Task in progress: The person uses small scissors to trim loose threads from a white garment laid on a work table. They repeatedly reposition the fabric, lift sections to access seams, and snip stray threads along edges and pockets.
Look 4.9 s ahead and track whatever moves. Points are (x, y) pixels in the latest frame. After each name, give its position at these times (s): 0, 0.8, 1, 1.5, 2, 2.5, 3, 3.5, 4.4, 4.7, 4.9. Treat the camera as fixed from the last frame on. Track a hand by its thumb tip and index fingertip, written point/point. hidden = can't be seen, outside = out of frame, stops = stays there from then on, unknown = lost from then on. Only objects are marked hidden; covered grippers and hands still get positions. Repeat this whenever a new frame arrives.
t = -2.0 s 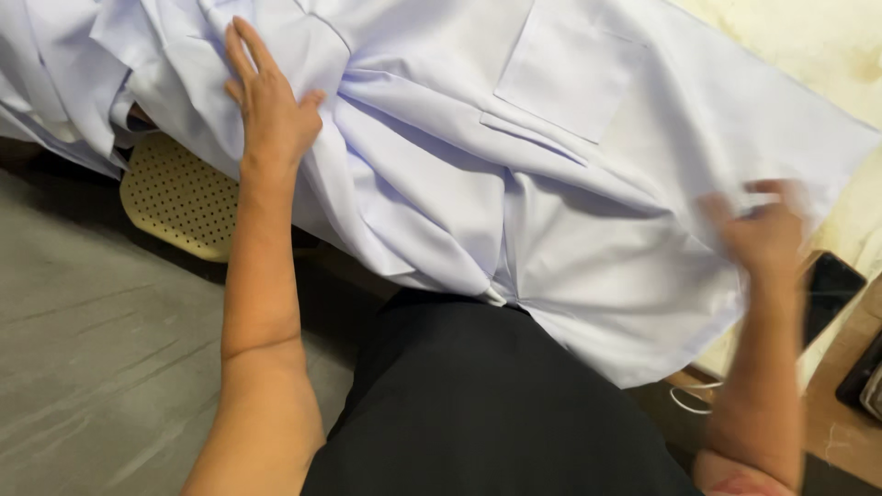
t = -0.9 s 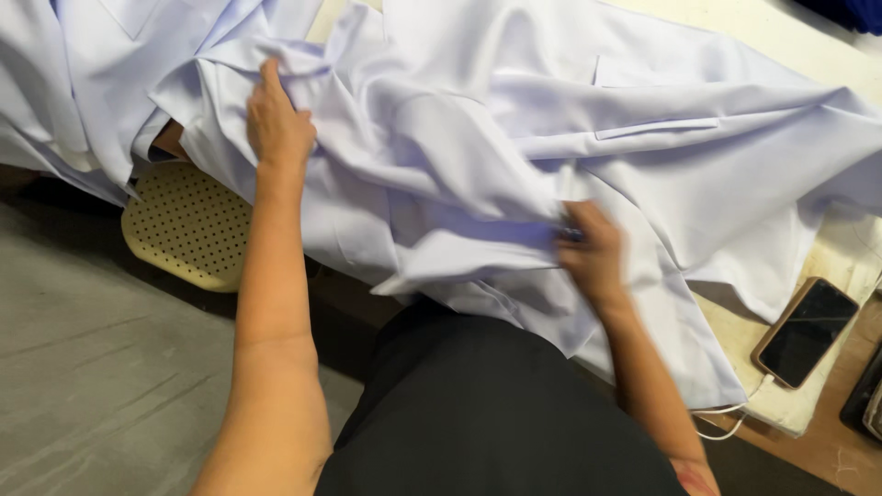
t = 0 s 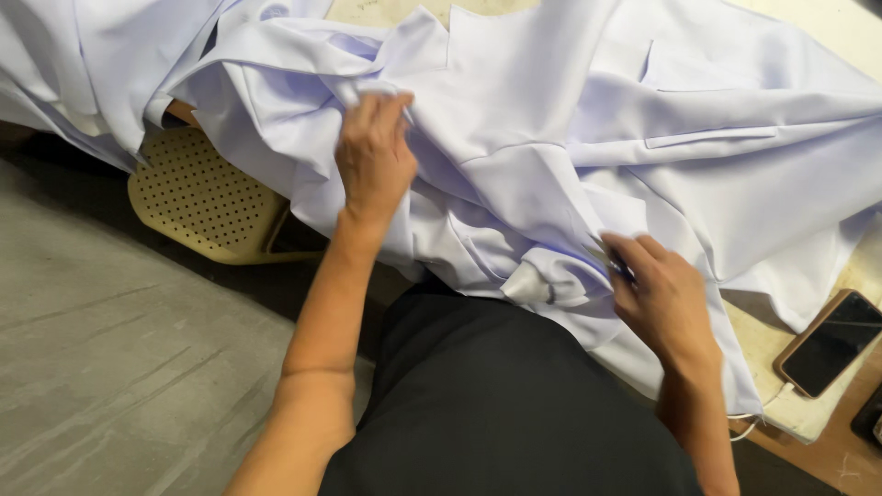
white garment: (524, 172) (505, 164) (500, 166) (493, 160) (513, 135) (528, 141) (513, 152) (543, 170) (566, 163) (570, 151) (569, 151)
blue-handled thread snips: (617, 262) (545, 138) (535, 141) (517, 180) (469, 143) (449, 130) (536, 139) (555, 262) (612, 200) (576, 170) (579, 169)
left hand: (403, 118)/(409, 94) outside (316, 55)/outside (385, 39)/(386, 63) (404, 92)/(404, 53) (411, 87)/(406, 34) (397, 70)/(393, 1) (479, 195)/(511, 176) (547, 139)/(542, 143) (548, 135)/(539, 144) (550, 132)/(541, 140)
right hand: (616, 272)/(608, 243) (535, 137)/(518, 148) (520, 142)/(513, 151) (500, 172)/(505, 170) (451, 146)/(466, 141) (428, 130)/(446, 133) (527, 139)/(531, 141) (565, 272)/(557, 237) (594, 203)/(605, 193) (563, 171)/(581, 178) (566, 167)/(586, 177)

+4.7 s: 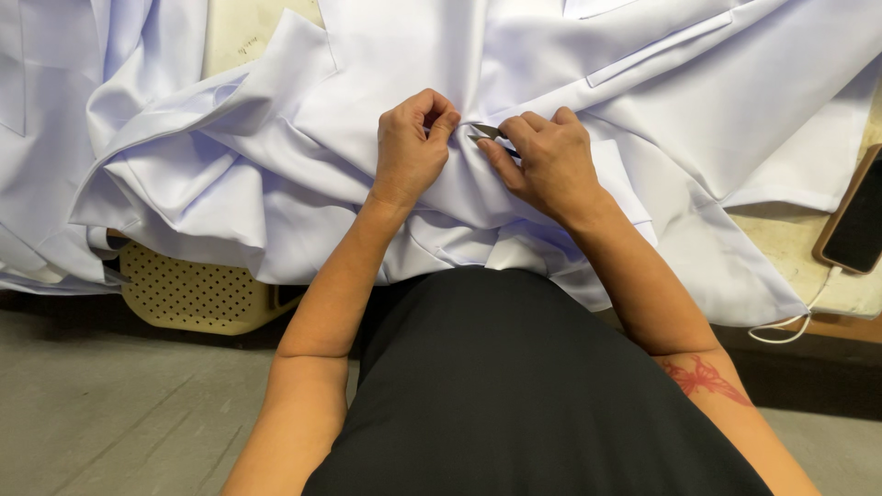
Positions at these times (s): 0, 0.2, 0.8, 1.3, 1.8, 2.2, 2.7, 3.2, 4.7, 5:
white garment: (485, 117) (482, 118) (501, 133) (493, 140) (498, 163) (463, 144) (458, 163) (450, 174) (464, 158) (465, 165)
blue-handled thread snips: (498, 136) (499, 136) (600, 134) (588, 236) (735, 56) (672, 104) (687, 145) (625, 165) (600, 159) (604, 192)
left hand: (455, 111)/(451, 124) (454, 108)/(450, 121) (445, 140)/(453, 125) (430, 132)/(458, 127) (387, 42)/(369, 21) (580, 180)/(587, 130) (616, 120)/(608, 114) (583, 206)/(536, 156) (534, 212)/(544, 176) (548, 221)/(551, 185)
right hand: (485, 143)/(507, 141) (483, 140)/(509, 141) (573, 125)/(593, 131) (558, 254)/(561, 212) (684, 51)/(699, 47) (658, 103)/(657, 91) (645, 154)/(660, 121) (589, 154)/(601, 161) (573, 160)/(560, 166) (566, 198)/(576, 202)

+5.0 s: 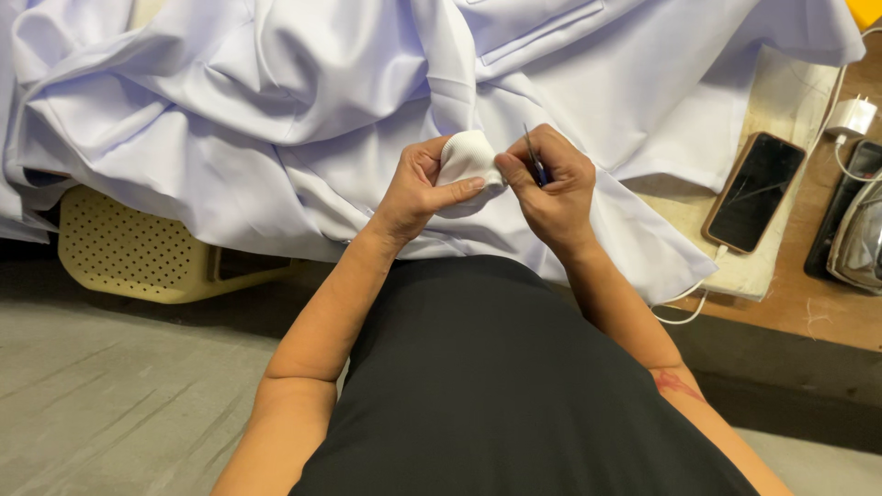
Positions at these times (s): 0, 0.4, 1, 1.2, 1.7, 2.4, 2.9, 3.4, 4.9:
white garment: (407, 117) (404, 110) (410, 109) (404, 114) (396, 115) (388, 120) (384, 115) (409, 112) (408, 117)
blue-handled thread snips: (535, 160) (566, 121) (538, 108) (556, 140) (512, 179) (509, 175) (540, 123) (543, 108) (520, 173)
left hand: (481, 184)/(489, 152) (487, 159)/(489, 115) (474, 180)/(507, 167) (475, 177)/(500, 144) (472, 168)/(495, 133) (473, 164)/(496, 125) (476, 163)/(448, 78) (470, 184)/(490, 169) (488, 190)/(525, 156)
right hand: (500, 163)/(509, 168) (536, 137)/(529, 151) (507, 111)/(510, 121) (554, 135)/(538, 143) (499, 175)/(515, 186) (500, 168)/(514, 178) (505, 130)/(509, 138) (515, 120)/(508, 134) (528, 166)/(527, 197)

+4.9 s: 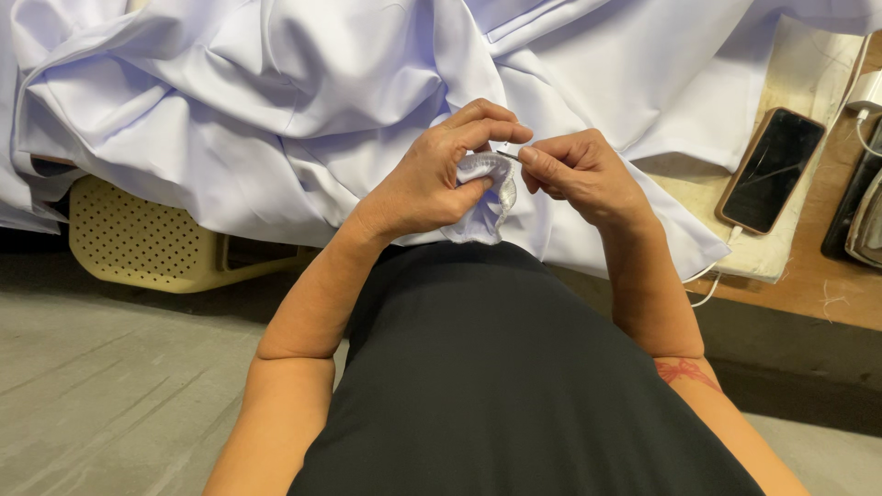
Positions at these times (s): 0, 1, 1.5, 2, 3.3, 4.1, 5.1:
blue-handled thread snips: (524, 160) (527, 142) (537, 149) (547, 130) (529, 175) (553, 153) (579, 119)
left hand: (491, 178)/(528, 141) (481, 165)/(519, 104) (487, 166)/(521, 108) (495, 137)/(505, 131) (472, 146)/(490, 132) (483, 142)/(492, 142) (527, 179)/(519, 152)
right hand: (532, 152)/(532, 185) (536, 141)/(526, 176) (531, 140)/(543, 169) (529, 141)/(520, 153) (514, 175)/(542, 176) (537, 155)/(540, 169) (548, 125)/(548, 144)

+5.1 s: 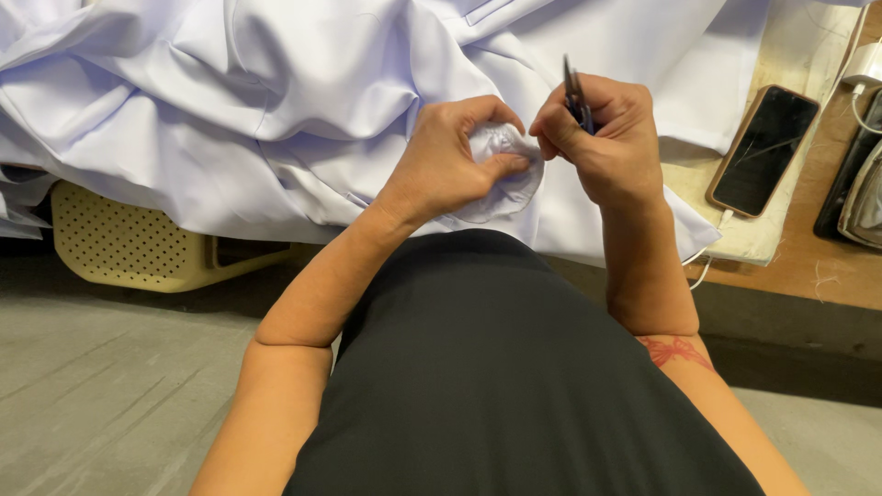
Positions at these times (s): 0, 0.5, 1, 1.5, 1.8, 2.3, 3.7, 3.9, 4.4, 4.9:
blue-handled thread snips: (576, 99) (545, 139) (545, 97) (560, 71) (549, 128) (550, 120) (560, 113) (581, 107) (595, 97) (557, 148)
left hand: (523, 165)/(514, 137) (502, 120)/(495, 90) (490, 126)/(481, 106) (509, 110)/(511, 108) (503, 94)/(495, 95) (491, 70)/(489, 82) (504, 110)/(504, 102) (510, 109)/(509, 105) (502, 137)/(477, 102) (512, 160)/(494, 93)
right hand: (543, 107)/(544, 127) (509, 138)/(520, 127) (510, 120)/(513, 120) (538, 78)/(554, 66) (526, 123)/(556, 129) (525, 125)/(538, 112) (552, 104)/(555, 124) (550, 111)/(569, 103) (563, 98)/(570, 117) (520, 140)/(538, 125)

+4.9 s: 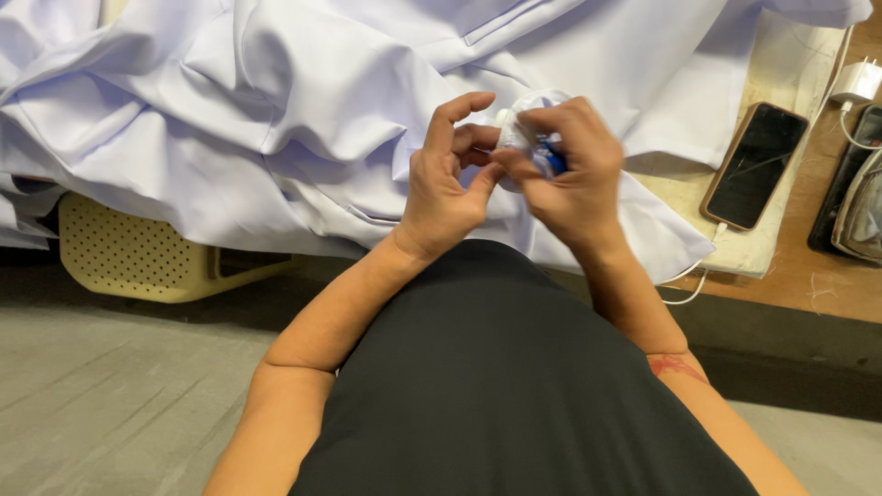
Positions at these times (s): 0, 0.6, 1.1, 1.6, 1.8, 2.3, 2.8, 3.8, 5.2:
white garment: (400, 103) (381, 108) (391, 105) (386, 106) (390, 108) (389, 109) (388, 112) (460, 96) (395, 81)
blue-handled thread snips: (549, 152) (580, 98) (604, 136) (541, 148) (625, 119) (565, 109) (542, 110) (488, 203) (550, 150)
left hand: (504, 164)/(486, 98) (498, 164)/(508, 115) (495, 160)/(501, 98) (449, 161)/(465, 104) (435, 162)/(444, 99) (439, 140)/(459, 88) (488, 177)/(467, 114) (440, 198)/(434, 162) (262, 116)/(258, 38)
right hand: (512, 145)/(530, 130) (555, 121)/(553, 143) (570, 119)/(580, 125) (505, 157)/(508, 148) (597, 134)/(589, 153) (539, 120)/(535, 127) (524, 126)/(517, 125) (447, 230)/(458, 189) (556, 155)/(547, 133)

